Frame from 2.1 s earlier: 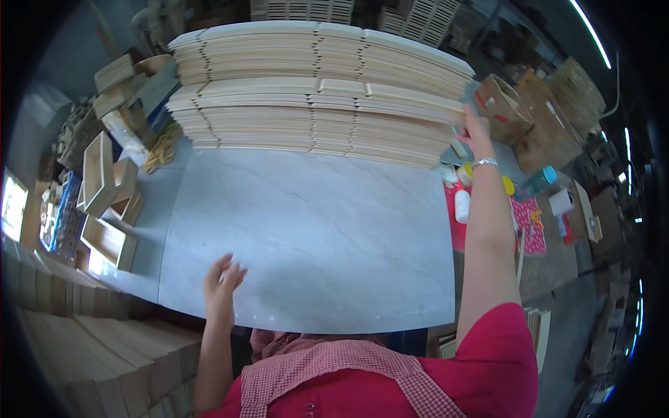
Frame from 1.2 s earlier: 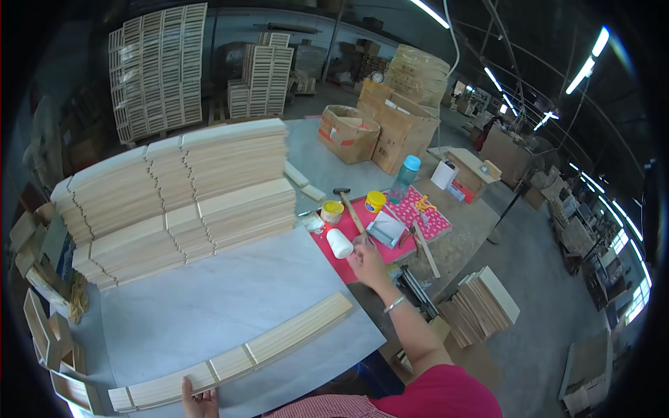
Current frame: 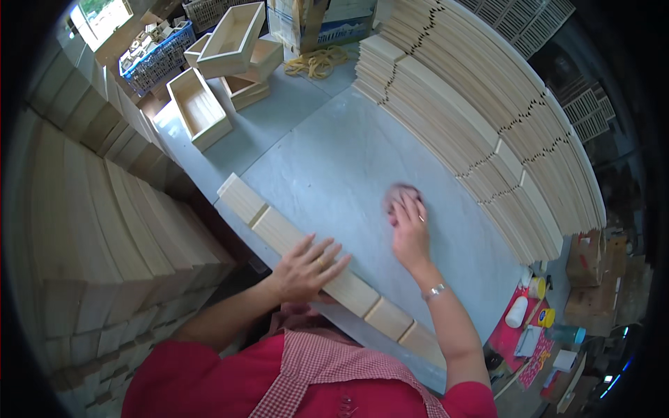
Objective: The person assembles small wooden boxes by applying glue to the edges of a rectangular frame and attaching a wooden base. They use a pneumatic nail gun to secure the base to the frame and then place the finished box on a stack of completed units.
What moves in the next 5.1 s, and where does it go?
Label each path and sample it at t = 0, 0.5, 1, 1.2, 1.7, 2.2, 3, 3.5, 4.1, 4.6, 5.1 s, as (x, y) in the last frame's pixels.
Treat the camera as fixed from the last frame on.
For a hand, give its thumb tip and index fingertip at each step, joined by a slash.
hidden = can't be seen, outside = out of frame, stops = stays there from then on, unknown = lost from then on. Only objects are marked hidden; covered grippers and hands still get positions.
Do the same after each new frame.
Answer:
grooved wooden plank: (343, 286) (331, 297) (329, 280) (346, 287) (334, 275) (417, 214) (365, 257) (343, 272) (336, 274) (342, 270) (345, 278)
pink rag: (402, 200) (329, 103) (381, 219) (483, 291) (511, 342) stops
left hand: (335, 298)/(347, 258) (329, 281)/(343, 264) (329, 296)/(345, 258) (309, 284)/(339, 251) (289, 260)/(313, 239) (367, 191)/(388, 174) (325, 236)/(347, 211) (301, 254)/(319, 225) (291, 242)/(296, 227) (271, 185)/(248, 158) (271, 167)/(254, 146)
right hand: (403, 218)/(399, 201) (323, 122)/(321, 105) (382, 241)/(377, 231) (481, 291)/(486, 283) (446, 345)/(471, 321) (474, 299)/(489, 283) (435, 339)/(456, 320) (418, 353)/(442, 341) (416, 357)/(433, 351) (459, 358)/(472, 355) (471, 352)/(482, 351)

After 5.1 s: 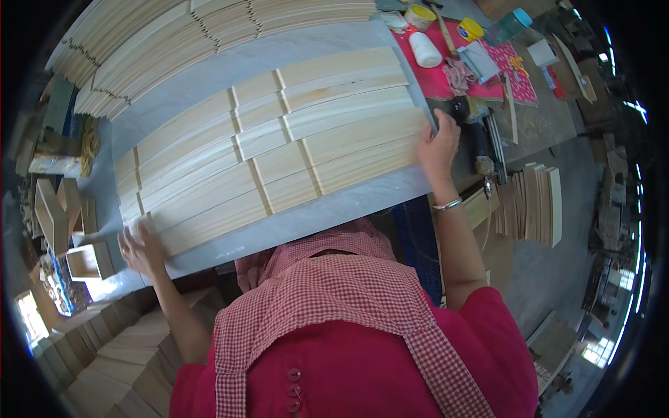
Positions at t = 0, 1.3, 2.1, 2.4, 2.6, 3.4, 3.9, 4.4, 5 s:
grooved wooden plank: (259, 204) (271, 205) (271, 205) (271, 205) (267, 203) (265, 173) stops
grooved wooden plank: (226, 101) (226, 101) (230, 101) (233, 98) (228, 103) (232, 78) stops
grooved wooden plank: (230, 123) (232, 123) (236, 123) (235, 104) stops
grooved wooden plank: (232, 150) (241, 149) (244, 121) stops
grooved wooden plank: (249, 175) (261, 176) (261, 176) (261, 176) (254, 177) (251, 148) stops
white glue bottle with red nozzle: (424, 49) (424, 49) (424, 49) (424, 49) (424, 49) (424, 49) (438, 43) (330, 51) (345, 106)
left hand: (142, 222)/(125, 227) (133, 173)/(119, 176) (140, 163)/(124, 164) (179, 166)/(152, 146) (283, 219)/(271, 171) (285, 184)/(274, 140) (288, 179)/(275, 136) stops
right hand: (429, 123)/(437, 111) (400, 67)/(407, 61) (397, 64)/(401, 59) (362, 59)/(368, 50) (274, 89)/(279, 74) (344, 44)/(359, 26) (431, 49)/(454, 46) (329, 44)/(353, 45) (345, 99)/(367, 93)

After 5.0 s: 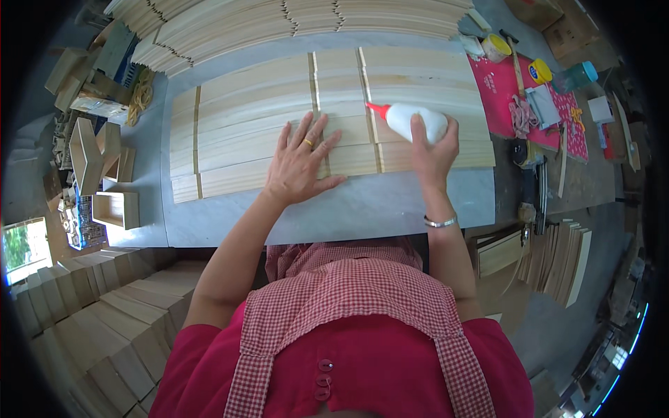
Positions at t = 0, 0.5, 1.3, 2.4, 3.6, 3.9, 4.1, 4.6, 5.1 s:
white glue bottle with red nozzle: (414, 122) (430, 195) (352, 63) (372, 154) (238, 133) (237, 149) (243, 160) (211, 145) (168, 159)
right hand: (414, 115)/(436, 113) (436, 189)/(450, 182) (350, 55)/(375, 58) (371, 148)/(381, 135) (224, 134)/(248, 114) (221, 155)/(251, 128) (228, 167)/(256, 132) (192, 150)/(210, 123) (150, 171)/(153, 145)

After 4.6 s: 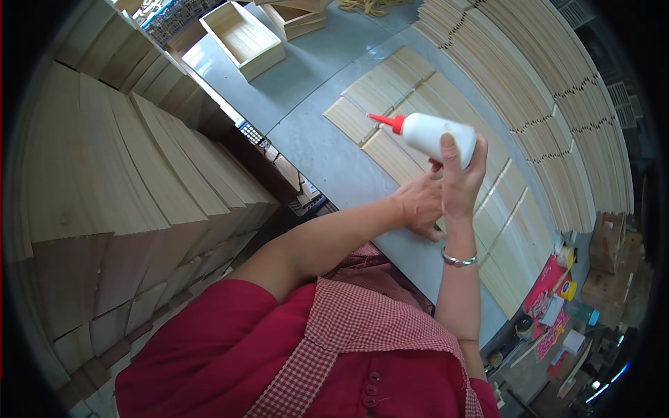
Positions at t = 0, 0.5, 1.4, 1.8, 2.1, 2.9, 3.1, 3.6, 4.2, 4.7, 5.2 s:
white glue bottle with red nozzle: (436, 138) (368, 80) (380, 54) (394, 37) (401, 33) (423, 24) (426, 29) (411, 88) (406, 107) (375, 94) (453, 175)
left hand: (438, 236)/(454, 204) (439, 238)/(453, 209) (442, 237)/(462, 197) (439, 238)/(462, 194) (438, 239)/(461, 195) (437, 239)/(460, 196) (436, 240)/(460, 196) (436, 240)/(454, 205) (444, 234)/(463, 190) (445, 234)/(463, 188) (426, 225)/(434, 197)
right hand: (442, 133)/(455, 127) (360, 71)/(374, 56) (372, 47)/(382, 32) (387, 31)/(398, 16) (395, 25)/(406, 11) (418, 18)/(430, 6) (422, 23)/(436, 14) (423, 75)/(428, 76) (413, 100)/(430, 92) (368, 87)/(395, 73) (461, 186)/(479, 175)

